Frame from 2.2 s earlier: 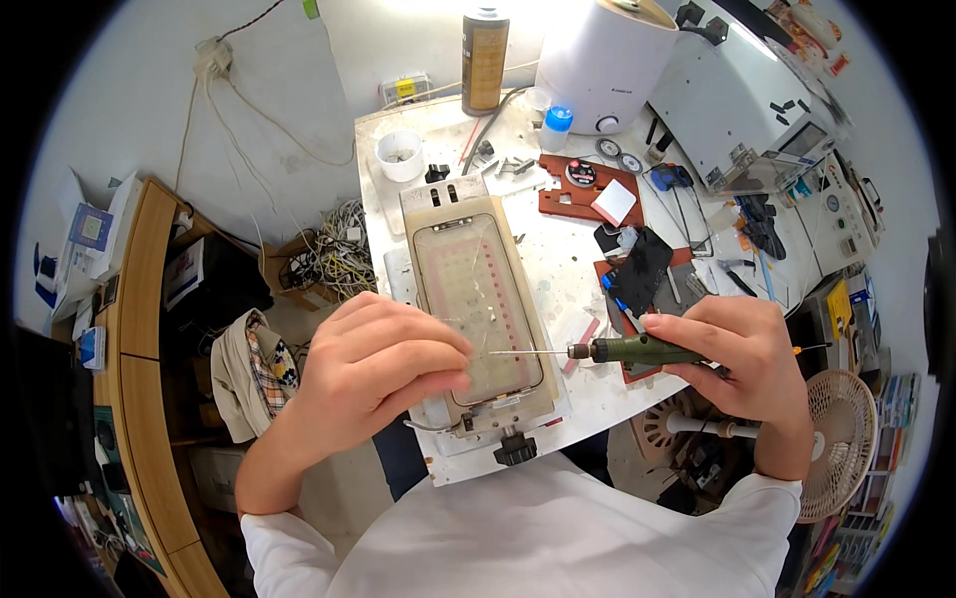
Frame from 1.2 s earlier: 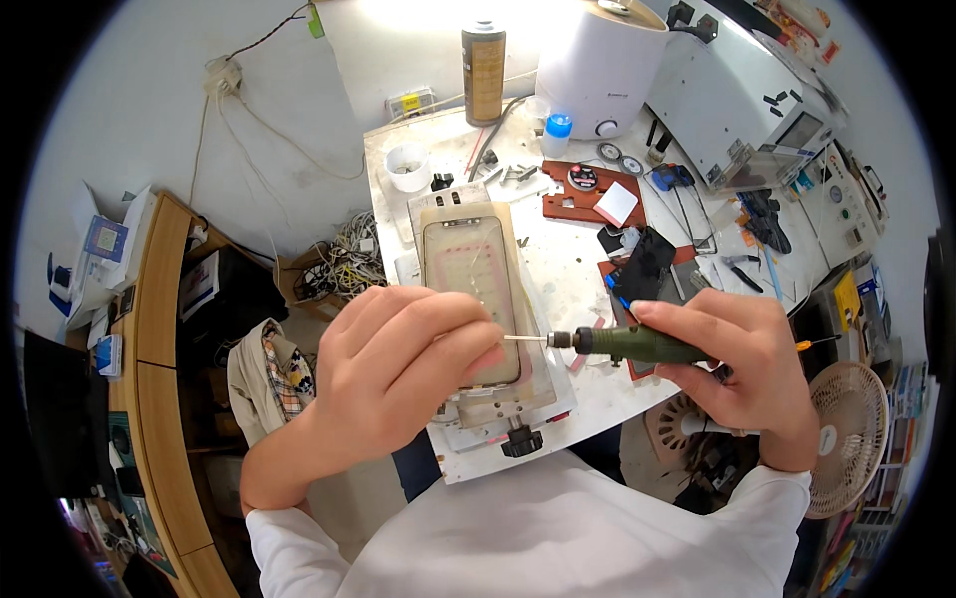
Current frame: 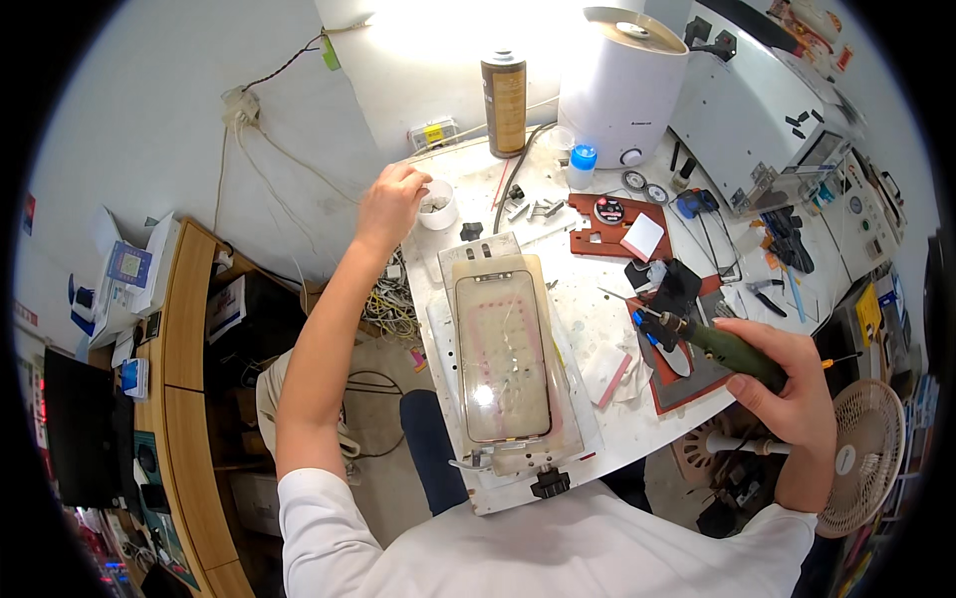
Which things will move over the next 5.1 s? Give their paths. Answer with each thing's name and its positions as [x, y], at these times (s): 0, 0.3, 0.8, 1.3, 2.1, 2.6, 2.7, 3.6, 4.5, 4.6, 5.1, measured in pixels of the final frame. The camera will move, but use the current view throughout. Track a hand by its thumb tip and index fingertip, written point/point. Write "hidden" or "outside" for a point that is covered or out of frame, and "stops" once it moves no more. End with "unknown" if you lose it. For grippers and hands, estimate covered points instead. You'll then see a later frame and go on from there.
green rotary tool: [720, 345] [721, 341] [714, 339] [721, 339] [598, 284] [655, 377] [655, 377] [658, 385] [710, 385] [693, 381] [657, 391]
left hand: [435, 178]/[422, 183] [423, 179]/[423, 174] [474, 470]/[465, 442] [451, 409]/[446, 398] [465, 409]/[463, 396] [486, 458]/[483, 396] [487, 458]/[482, 395] [492, 455]/[478, 397] [396, 375]/[393, 381] [403, 370]/[391, 372] [492, 431]/[457, 411]
right hand: [729, 382]/[722, 320] [726, 381]/[718, 319] [720, 380]/[709, 318] [708, 390]/[700, 339] [600, 341]/[587, 302] [686, 389]/[654, 355] [688, 392]/[656, 356] [693, 395]/[655, 365] [706, 417]/[681, 355] [712, 403]/[694, 350] [683, 406]/[653, 370]

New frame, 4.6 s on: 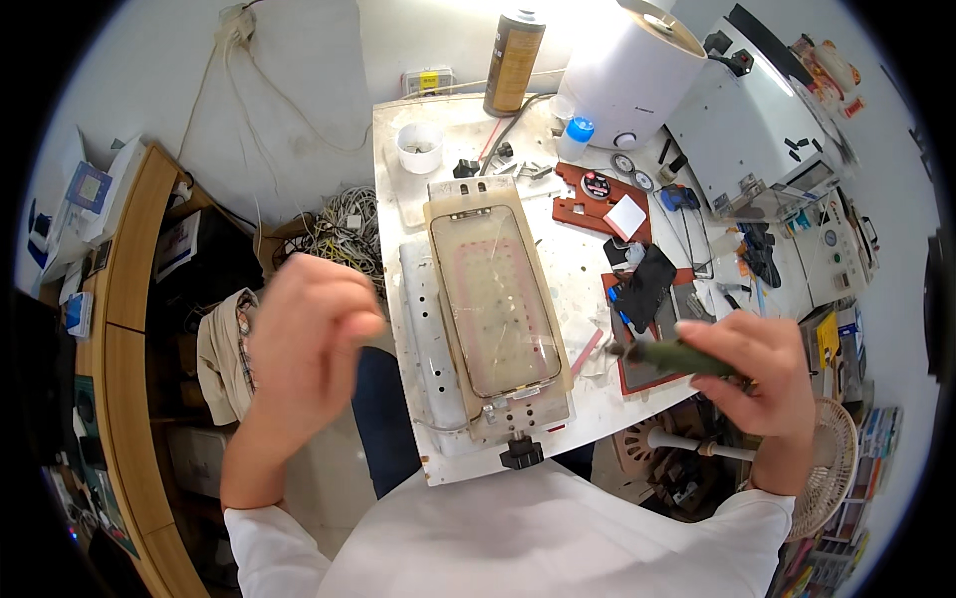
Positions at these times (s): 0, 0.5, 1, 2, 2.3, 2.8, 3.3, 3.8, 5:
green rotary tool: [680, 357] [642, 364] [638, 367] [650, 354] [653, 357] [643, 366] [639, 371] [666, 335] [646, 357]
left hand: [376, 306]/[360, 308] [469, 389]/[429, 363] [472, 391]/[429, 362] [486, 370]/[464, 342] [492, 366]/[470, 342] [492, 364]/[474, 336] [494, 362]/[475, 333] [504, 330]/[483, 310] [495, 341]/[478, 321]
right hand: [694, 383]/[686, 325] [665, 383]/[644, 340] [661, 384]/[640, 344] [671, 379]/[651, 328] [674, 382]/[655, 333] [669, 389]/[647, 343] [669, 392]/[645, 347] [685, 361]/[671, 307] [671, 391]/[657, 324]

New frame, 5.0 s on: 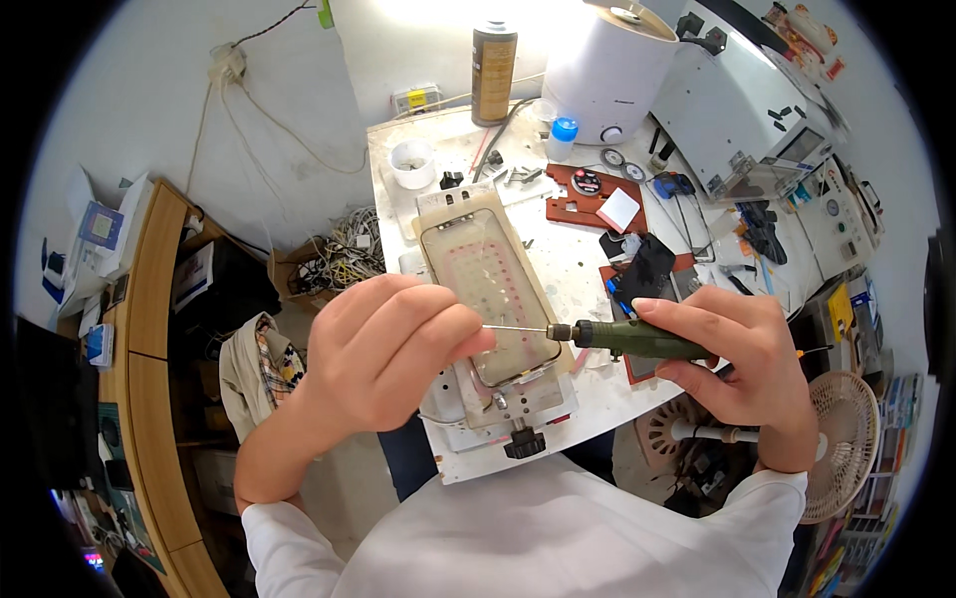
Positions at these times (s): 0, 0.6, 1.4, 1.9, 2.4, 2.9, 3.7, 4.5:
green rotary tool: [636, 339] [701, 292] [643, 371] [638, 374] [642, 344] [656, 346] [694, 320] [727, 346]
left hand: [486, 333]/[466, 314] [399, 147]/[385, 150] [428, 313]/[452, 285] [436, 407]/[468, 348] [462, 347]/[466, 326] [482, 345]/[498, 325] [371, 126]/[357, 156] [433, 179]/[455, 169]
right hand: [667, 372]/[640, 305] [708, 340]/[699, 264] [673, 386]/[651, 342] [671, 387]/[640, 346] [673, 370]/[648, 317] [682, 375]/[660, 315] [692, 358]/[681, 294] [720, 380]/[721, 324]

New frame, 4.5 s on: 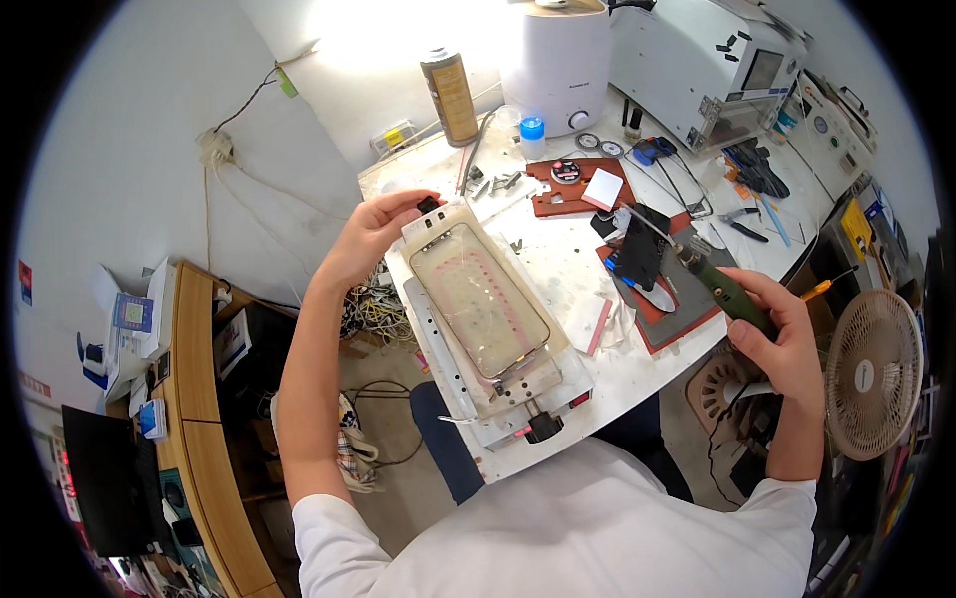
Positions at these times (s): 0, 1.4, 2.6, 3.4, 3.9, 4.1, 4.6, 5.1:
green rotary tool: [727, 293] [747, 317] [639, 268] [630, 279] [634, 291] [632, 301] [632, 327] [640, 323]
beige swivel plate with clamped phone glass: [478, 303] [461, 308] [476, 337] stops
left hand: [417, 210]/[435, 195] [349, 240]/[378, 247] [501, 504]/[469, 392] [503, 499]/[470, 391] [507, 498]/[470, 388] [509, 497]/[471, 386] [510, 488]/[472, 382] [488, 387]/[471, 362]
right hand: [728, 329]/[717, 273] [742, 355]/[736, 313] [667, 283]/[635, 240] [664, 298]/[627, 252] [662, 306]/[628, 263] [660, 318]/[628, 275] [660, 345]/[625, 301] [658, 352]/[638, 298]

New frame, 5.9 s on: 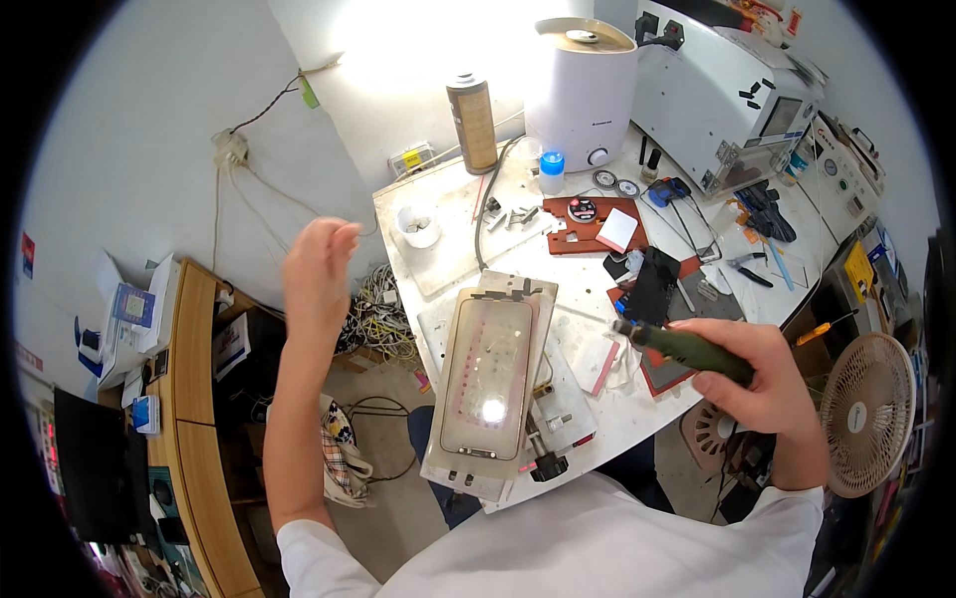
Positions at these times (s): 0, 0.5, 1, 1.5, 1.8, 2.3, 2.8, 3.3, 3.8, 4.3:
green rotary tool: [687, 348] [647, 349] [639, 338] [635, 379] [629, 401] [635, 411] [648, 366] [633, 362] [632, 391] [638, 400]
left hand: [353, 228]/[344, 236] [408, 211]/[408, 201] [469, 443]/[472, 400] [498, 393]/[489, 373] [493, 401]/[495, 378] [438, 363]/[438, 362] [416, 200]/[414, 196] [447, 450]/[466, 397] [462, 456]/[467, 400] [470, 453]/[464, 397]
right hand: [695, 387]/[677, 330] [672, 373]/[652, 323] [668, 366]/[645, 320] [661, 401]/[639, 352] [655, 425]/[633, 371] [658, 441]/[632, 382] [669, 397]/[653, 339] [659, 385]/[641, 337] [662, 414]/[638, 367] [665, 423]/[644, 377]

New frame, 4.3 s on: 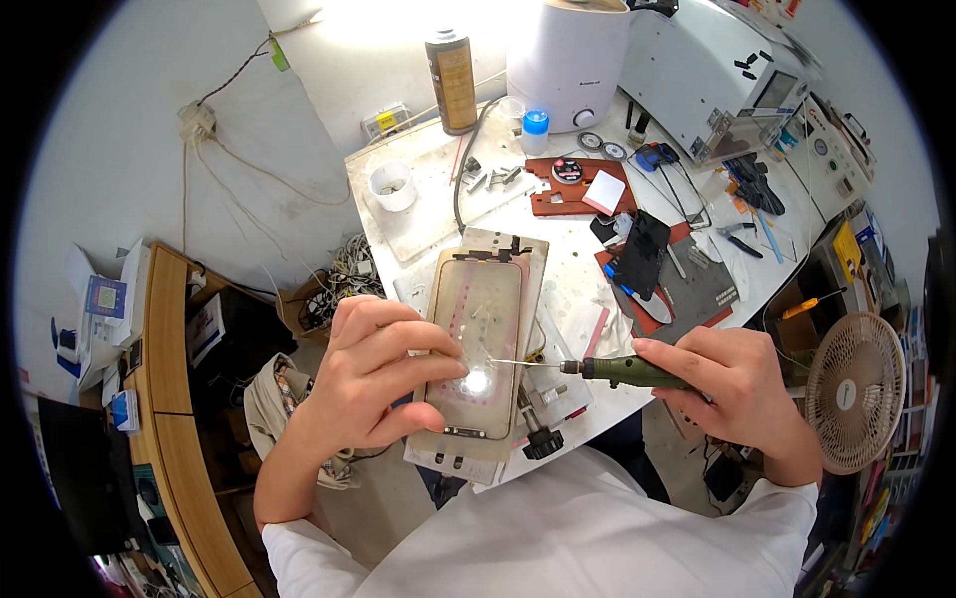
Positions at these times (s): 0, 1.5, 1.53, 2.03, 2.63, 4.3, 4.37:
green rotary tool: [635, 371] [639, 387] [637, 389] [698, 371] [645, 337] [659, 348] [660, 348]
left hand: [456, 436]/[446, 371] [509, 389]/[514, 371] [504, 391]/[510, 374] [265, 285]/[273, 289] [376, 169]/[382, 155] [377, 171]/[376, 166] [378, 170]/[377, 165]
right hand: [663, 395]/[643, 346] [663, 414]/[647, 353] [659, 418]/[641, 357] [708, 410]/[676, 368] [666, 363]/[652, 309] [683, 373]/[674, 319] [683, 373]/[675, 318]

